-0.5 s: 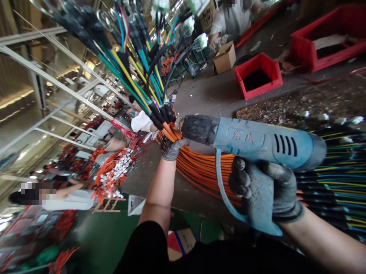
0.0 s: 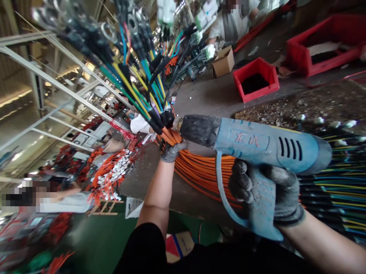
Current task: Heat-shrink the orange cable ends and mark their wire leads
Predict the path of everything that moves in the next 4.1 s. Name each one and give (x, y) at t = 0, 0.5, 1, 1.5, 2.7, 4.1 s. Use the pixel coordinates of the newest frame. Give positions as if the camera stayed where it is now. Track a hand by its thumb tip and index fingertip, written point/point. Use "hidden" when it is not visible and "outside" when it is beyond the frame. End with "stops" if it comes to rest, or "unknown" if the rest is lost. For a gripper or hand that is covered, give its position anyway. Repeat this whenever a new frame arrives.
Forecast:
blue heat gun: (254, 143) (273, 137) outside outside outside outside
bunch of orange cables: hidden (177, 132) (246, 127) (250, 144) stops
bunch of orange cables: (203, 161) (203, 161) (203, 161) (256, 160) hidden (217, 135)
right hand: (271, 169)/(242, 169) (292, 165)/(261, 164) unknown

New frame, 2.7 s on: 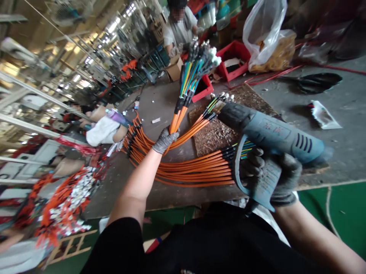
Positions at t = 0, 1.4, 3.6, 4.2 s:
blue heat gun: (270, 135) (229, 125) (229, 120) (277, 119)
bunch of orange cables: hidden (159, 129) (158, 128) (193, 130)
right hand: (283, 156)/(261, 155) (239, 146)/(221, 148) (238, 140)/(222, 142) (288, 142)/(266, 142)

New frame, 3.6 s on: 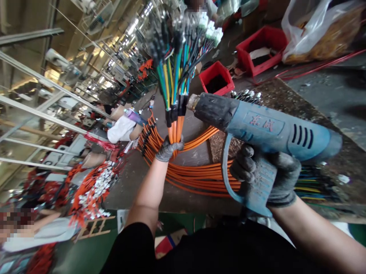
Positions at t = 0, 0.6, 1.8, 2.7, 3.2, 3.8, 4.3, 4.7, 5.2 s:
blue heat gun: (264, 128) (339, 128) outside (283, 148) (284, 148) (266, 145) (260, 149) (291, 155) (349, 156)
bunch of orange cables: (174, 135) (212, 135) (204, 152) stops
bunch of orange cables: (193, 177) (193, 177) (206, 155) (182, 147) (181, 146) (178, 144) (181, 140) (197, 136) (208, 150)
left hand: (184, 144)/(181, 141) (221, 140)/(214, 129) (208, 150)/(207, 147) (188, 154)/(186, 147) (188, 154)/(187, 147) (186, 154)/(185, 146) (190, 148)/(188, 143) (202, 141)/(198, 140) (229, 147)/(221, 138)
right hand: (279, 156)/(251, 155) (360, 164)/(314, 158) outside/(354, 196) (306, 180)/(267, 174) (308, 181)/(269, 175) (287, 173)/(257, 170) (282, 178)/(252, 174) (309, 187)/(272, 178) outside/(325, 185)

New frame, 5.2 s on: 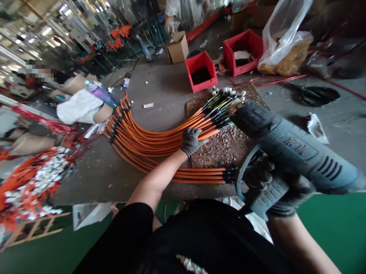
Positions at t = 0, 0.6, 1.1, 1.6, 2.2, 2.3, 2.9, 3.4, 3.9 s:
blue heat gun: (292, 148) (317, 156) outside (279, 152) (276, 153) (276, 155) (275, 155) (254, 152) (252, 161)
bunch of orange cables: (189, 140) (196, 150) stops
bunch of orange cables: (192, 176) (197, 179) (201, 164) (194, 154) (181, 136) (180, 136) (180, 135) (173, 135) (175, 135)
left hand: (205, 140)/(200, 130) (197, 186)/(205, 169) (197, 164)/(198, 154) unknown
right hand: (298, 177)/(273, 170) (321, 190)/(293, 176) outside/(316, 198) (291, 185)/(260, 175) (284, 187)/(253, 177) (287, 192)/(253, 179) (286, 192)/(252, 177) (263, 181)/(238, 174) (263, 190)/(236, 185)

